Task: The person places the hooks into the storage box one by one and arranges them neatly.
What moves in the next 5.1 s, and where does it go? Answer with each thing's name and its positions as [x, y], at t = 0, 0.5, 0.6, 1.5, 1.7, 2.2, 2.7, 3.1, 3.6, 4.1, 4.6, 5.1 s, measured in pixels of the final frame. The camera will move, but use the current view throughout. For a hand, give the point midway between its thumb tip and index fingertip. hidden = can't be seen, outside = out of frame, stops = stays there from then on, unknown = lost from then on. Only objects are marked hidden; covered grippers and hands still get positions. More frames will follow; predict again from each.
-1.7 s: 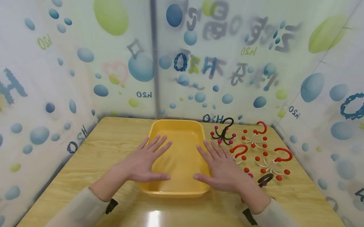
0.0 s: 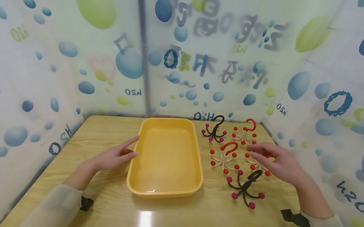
black multi-arm hook with pink tips: [246, 186] [246, 186] [246, 186] [247, 186] [247, 186] [243, 182] [231, 173] [214, 162] [194, 148] [178, 138] [167, 133] [161, 132]
right hand: [247, 153] [252, 166] [253, 168] [252, 171] [251, 170] [248, 165] [235, 155] [216, 144] [194, 130] [175, 121] [164, 118] [159, 119]

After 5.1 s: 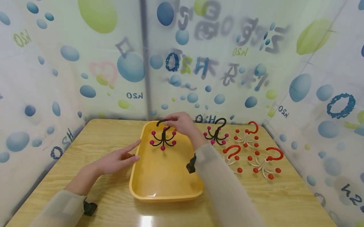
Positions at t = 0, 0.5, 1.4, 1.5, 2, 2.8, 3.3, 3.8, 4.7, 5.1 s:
right hand: [161, 122] [157, 122] [160, 123] [161, 122] [173, 119] [210, 137] [231, 141] [234, 145] stops

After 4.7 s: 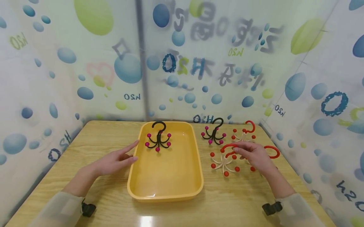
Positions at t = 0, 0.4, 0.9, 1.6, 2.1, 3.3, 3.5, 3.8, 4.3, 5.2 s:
white multi-arm hook with red tips: [224, 160] [225, 159] [221, 154] [203, 144] [184, 141] [179, 138] stops
right hand: [230, 147] [230, 145] [227, 139] [204, 128] [184, 125] [178, 125] [178, 126] [179, 126] [180, 127] [189, 128]

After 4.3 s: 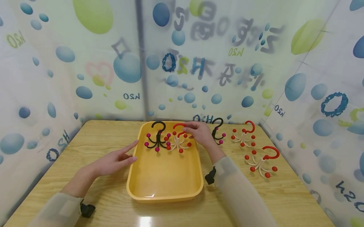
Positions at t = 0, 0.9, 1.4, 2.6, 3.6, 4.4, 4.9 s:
white multi-arm hook with red tips: [261, 163] [261, 163] [261, 163] [261, 163] [258, 162] [240, 156] [224, 151]
right hand: [180, 127] [189, 128] [205, 135] [272, 144] [267, 150] [247, 143] [231, 136]

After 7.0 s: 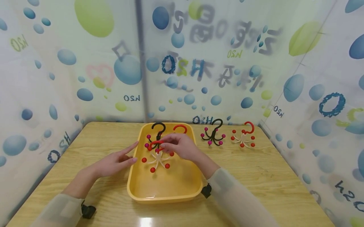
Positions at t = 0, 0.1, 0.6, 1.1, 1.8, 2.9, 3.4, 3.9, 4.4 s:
right hand: [158, 145] [158, 145] [159, 145] [159, 146] [169, 145] [227, 144] [251, 131] [249, 126] [250, 127]

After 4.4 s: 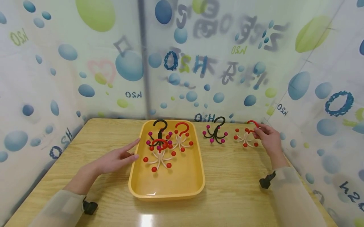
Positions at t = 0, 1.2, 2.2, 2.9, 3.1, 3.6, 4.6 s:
white multi-arm hook with red tips: [246, 136] [237, 143] [193, 151] [182, 157] [181, 158] [180, 160] [180, 160]
right hand: [253, 126] [242, 130] [197, 138] [183, 144] [183, 145] [183, 148] [189, 148]

